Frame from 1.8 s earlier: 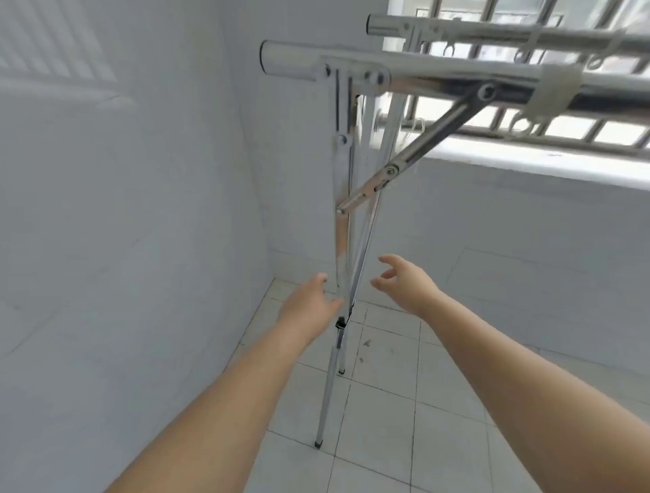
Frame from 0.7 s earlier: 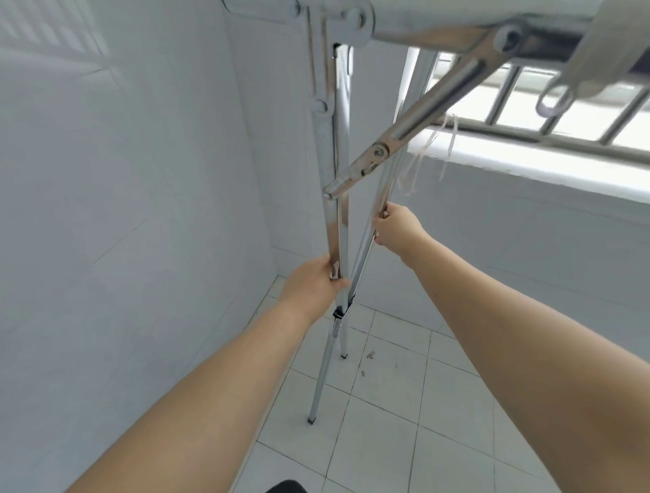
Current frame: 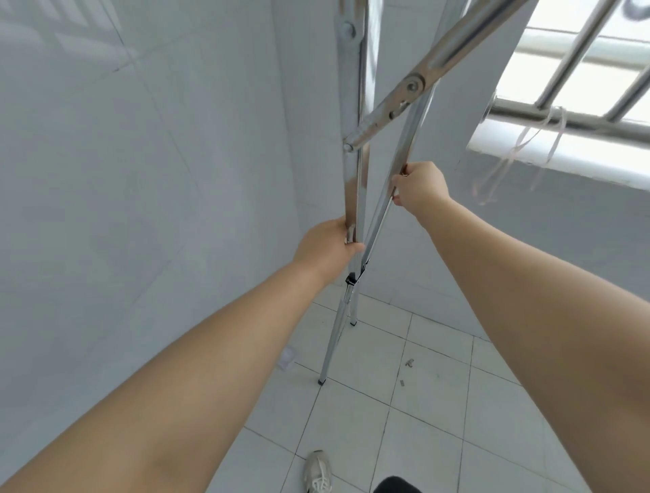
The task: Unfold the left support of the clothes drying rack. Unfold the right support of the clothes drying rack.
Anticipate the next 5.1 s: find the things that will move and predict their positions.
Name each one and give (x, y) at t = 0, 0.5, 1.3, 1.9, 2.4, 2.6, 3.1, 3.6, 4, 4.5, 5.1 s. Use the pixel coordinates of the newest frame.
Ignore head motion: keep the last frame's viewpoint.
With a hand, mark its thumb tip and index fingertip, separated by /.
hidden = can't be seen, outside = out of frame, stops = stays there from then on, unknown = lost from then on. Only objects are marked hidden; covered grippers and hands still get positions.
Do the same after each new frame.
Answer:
silver metal folding clothes drying rack: (366, 152) (356, 67) (282, 104) (255, 126) (259, 114) (291, 108) stops
left hand: (360, 242)/(356, 233) (341, 197)/(337, 194) (294, 170)/(291, 169) (263, 163)/(259, 161) (268, 156)/(260, 162) (263, 166)/(260, 178) (329, 192)/(324, 198) (527, 278)/(506, 268) outside outside outside
right hand: (401, 183)/(397, 189) (383, 146)/(375, 155) (334, 122)/(329, 131) (302, 111)/(300, 121) (306, 119)/(309, 109) (310, 121)/(320, 106) (377, 164)/(390, 152) (603, 297)/(623, 284) outside unknown

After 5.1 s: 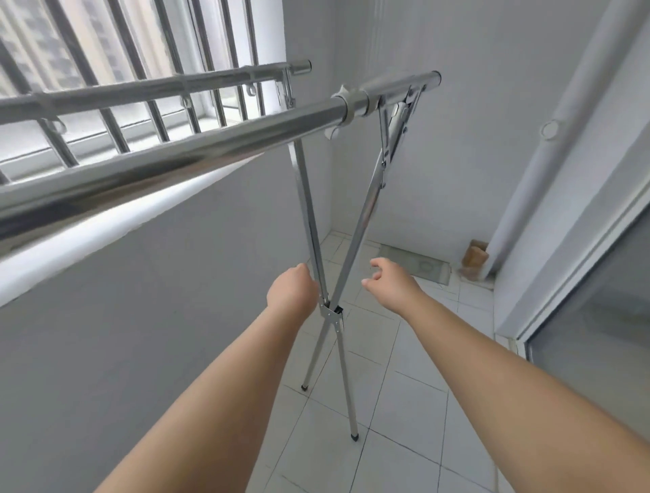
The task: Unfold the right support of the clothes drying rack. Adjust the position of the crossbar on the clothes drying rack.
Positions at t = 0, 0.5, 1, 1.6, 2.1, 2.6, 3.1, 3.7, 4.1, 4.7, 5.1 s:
silver metal folding clothes drying rack: (284, 127) (300, 139) (270, 132) (214, 96) (167, 92) (168, 107) (134, 99) (134, 99) (134, 99) (134, 99) outside
left hand: (306, 279)/(302, 277) (316, 240)/(304, 231) (288, 215)/(290, 216) (235, 192)/(237, 192) (204, 182)/(204, 184) (201, 183)/(203, 182) (184, 215)/(195, 208) (110, 273)/(125, 266) (6, 378)/(30, 363) outside unknown
right hand: (365, 279)/(370, 260) (347, 270)/(346, 266) (318, 247)/(316, 243) (266, 214)/(264, 212) (237, 202)/(236, 201) (236, 204)/(235, 200) (241, 214)/(242, 219) (173, 251)/(174, 252) (92, 338)/(90, 325) outside outside

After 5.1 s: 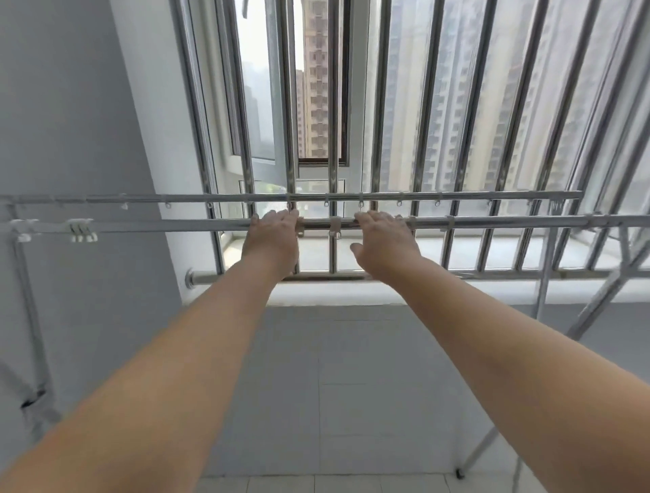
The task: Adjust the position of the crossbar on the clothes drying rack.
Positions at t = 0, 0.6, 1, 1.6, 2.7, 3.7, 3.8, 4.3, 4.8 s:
silver metal folding clothes drying rack: (320, 224) (316, 226) (322, 228) (320, 236) (327, 245) (335, 259) (335, 258) (344, 284) (361, 274)
left hand: (283, 232)/(292, 208) (280, 234)/(292, 227) (291, 233)/(299, 223) (297, 251)/(303, 231) (279, 267)/(272, 256) (320, 301)/(314, 274) (319, 302)/(314, 275) (323, 336)/(318, 313) (337, 341)/(332, 313)
right hand: (355, 241)/(358, 210) (373, 233)/(365, 215) (377, 234)/(367, 228) (385, 254)/(375, 240) (400, 267)/(380, 259) (465, 309)/(436, 301) (466, 311)/(436, 302) (456, 337)/(432, 330) (482, 340)/(462, 339)

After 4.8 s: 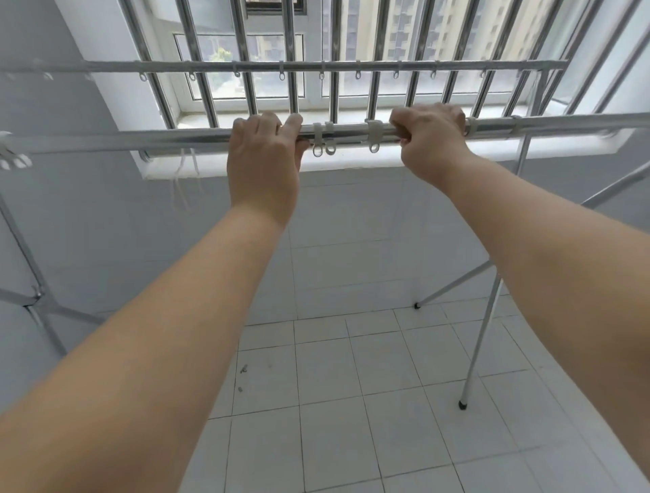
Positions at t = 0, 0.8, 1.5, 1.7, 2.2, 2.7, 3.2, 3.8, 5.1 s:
silver metal folding clothes drying rack: (323, 134) (215, 127) (149, 132) (136, 132) (112, 130) (54, 124) (7, 116) (9, 117) (225, 126)
left hand: (296, 136)/(291, 116) (88, 155)/(79, 114) (22, 145)/(14, 110) (19, 140)/(15, 123) outside outside outside outside (342, 102)/(336, 67)
right hand: (419, 138)/(403, 136) (367, 145)/(371, 116) (173, 141)/(202, 125) (159, 137)/(200, 131) (145, 130)/(187, 125) (87, 124)/(126, 117) (52, 117)/(74, 113) (79, 133)/(73, 113) (472, 114)/(486, 87)

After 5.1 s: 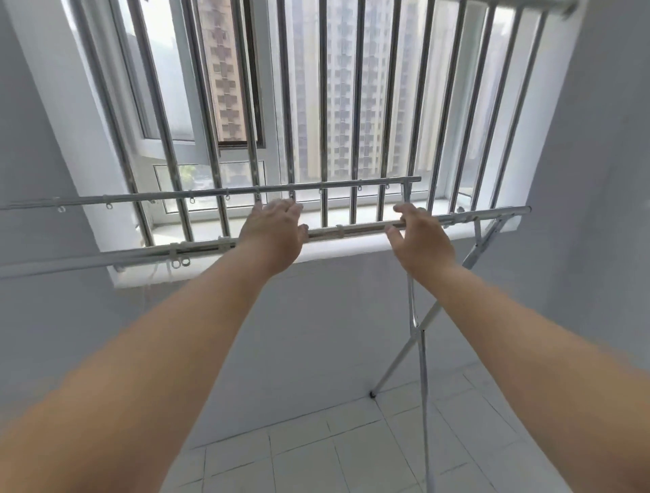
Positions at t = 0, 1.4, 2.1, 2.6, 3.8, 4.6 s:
silver metal folding clothes drying rack: (218, 246) (278, 243) (283, 240) (250, 243) (153, 251) (164, 251)
left hand: (303, 224)/(297, 202) (347, 238)/(335, 234) (345, 233)/(339, 222) (327, 241)/(323, 212) (93, 259)/(100, 234) (77, 262)/(79, 264)
right hand: (389, 226)/(396, 209) (438, 222)/(438, 220) (403, 246)/(388, 213) (394, 245)/(389, 211) (294, 247)/(288, 233) (282, 245)/(280, 229)

